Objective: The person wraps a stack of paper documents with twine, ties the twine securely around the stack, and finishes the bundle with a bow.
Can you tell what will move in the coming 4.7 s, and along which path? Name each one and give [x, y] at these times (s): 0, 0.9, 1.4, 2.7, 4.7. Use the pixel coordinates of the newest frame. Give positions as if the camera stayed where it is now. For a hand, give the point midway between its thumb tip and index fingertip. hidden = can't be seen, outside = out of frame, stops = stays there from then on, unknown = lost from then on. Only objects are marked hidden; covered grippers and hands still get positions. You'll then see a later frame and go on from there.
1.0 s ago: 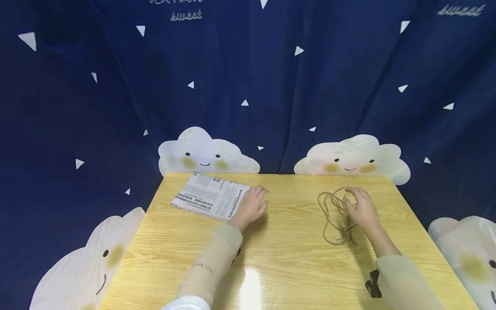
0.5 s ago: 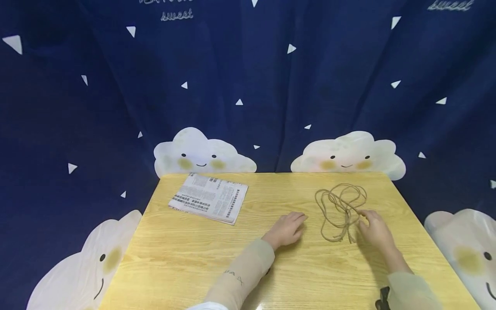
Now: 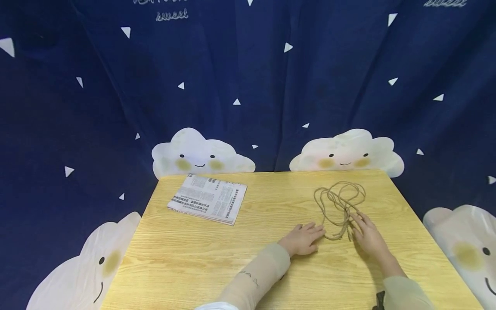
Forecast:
brown twine: [339, 208] [331, 209] [326, 213] [310, 233] [286, 238]
left hand: [324, 239] [307, 237] [282, 233] [245, 227] unknown
right hand: [354, 221] [342, 231] [344, 231] [351, 229] [357, 233]

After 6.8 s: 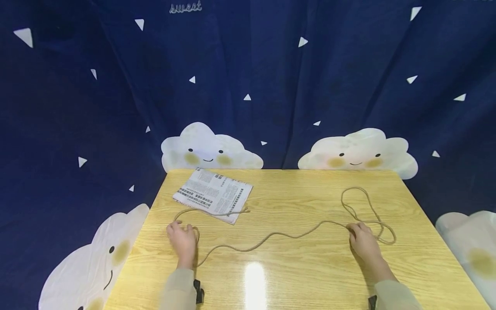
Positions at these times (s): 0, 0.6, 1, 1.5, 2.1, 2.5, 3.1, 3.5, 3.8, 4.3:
left hand: [192, 223] [245, 242] [234, 233] [227, 216] [203, 223] [193, 225] [234, 235] [236, 233] [235, 229] [196, 203]
right hand: [350, 229] [356, 234] [353, 236] [351, 235] [350, 234] [351, 235] [361, 241] [367, 243] [366, 241] [313, 221]

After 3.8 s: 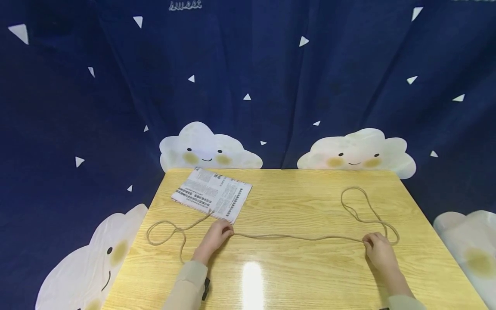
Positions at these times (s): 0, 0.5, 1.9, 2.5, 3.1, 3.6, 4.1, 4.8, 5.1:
folded newspaper stack: [212, 195] [212, 195] [213, 194] [219, 196] [223, 197] [239, 195] [244, 195] [260, 199] [270, 201]
left hand: [234, 229] [195, 203] [190, 205] [194, 208] [194, 205] [204, 206] [210, 201] [229, 205] [244, 212]
right hand: [365, 240] [313, 221] [243, 216] [244, 216] [248, 217] [265, 216] [273, 215] [295, 215] [300, 210]

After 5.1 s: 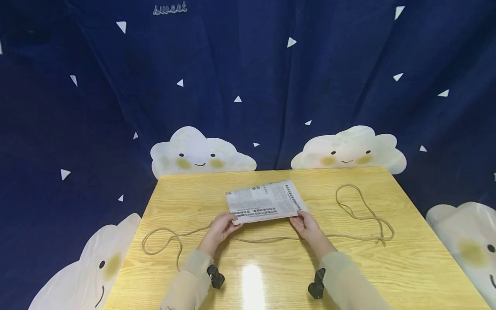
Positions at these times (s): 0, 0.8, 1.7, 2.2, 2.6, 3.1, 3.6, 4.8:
folded newspaper stack: [266, 202] [277, 208] [296, 229] [298, 239] [299, 241] [297, 241] [291, 233] [284, 216]
brown twine: [285, 238] [285, 238] [285, 238] [285, 238] [285, 238] [285, 238] [239, 235] [236, 225]
left hand: [241, 216] [247, 217] [272, 236] [276, 249] [274, 253] [275, 245] [269, 235] [265, 218]
right hand: [297, 211] [294, 215] [315, 221] [318, 228] [320, 232] [320, 229] [314, 230] [308, 214]

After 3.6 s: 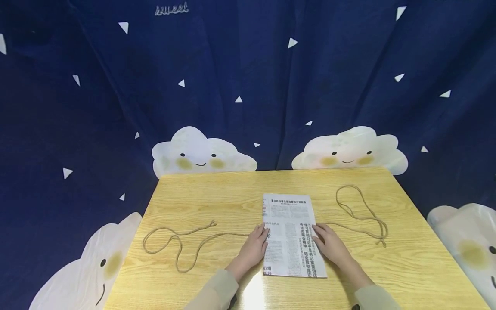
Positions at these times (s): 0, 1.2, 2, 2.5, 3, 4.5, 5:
folded newspaper stack: [291, 233] [284, 216] stops
brown twine: [239, 234] [236, 225] [235, 223] [236, 214] [234, 212] [236, 218] [235, 223]
left hand: [270, 235] [265, 218] [262, 218] [264, 216] [264, 216] [219, 217] [223, 217]
right hand: [314, 230] [308, 214] [306, 215] [307, 212] [306, 210] [304, 232] [304, 233]

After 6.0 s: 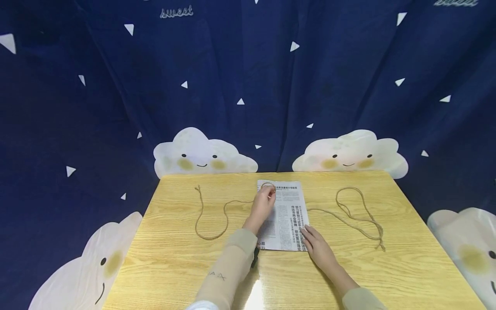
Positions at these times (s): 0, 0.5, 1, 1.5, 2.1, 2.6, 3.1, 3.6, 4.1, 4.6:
brown twine: [244, 201] [268, 209] [287, 219] [284, 224] [279, 212] [279, 213] [280, 213] [287, 210] [305, 200] [309, 193]
left hand: [277, 192] [295, 215] [279, 217] [260, 222] [267, 217] stops
right hand: [304, 234] [304, 235] [304, 235] [304, 235] [304, 235] [303, 222] [294, 210] [313, 194] [347, 175] [351, 163]

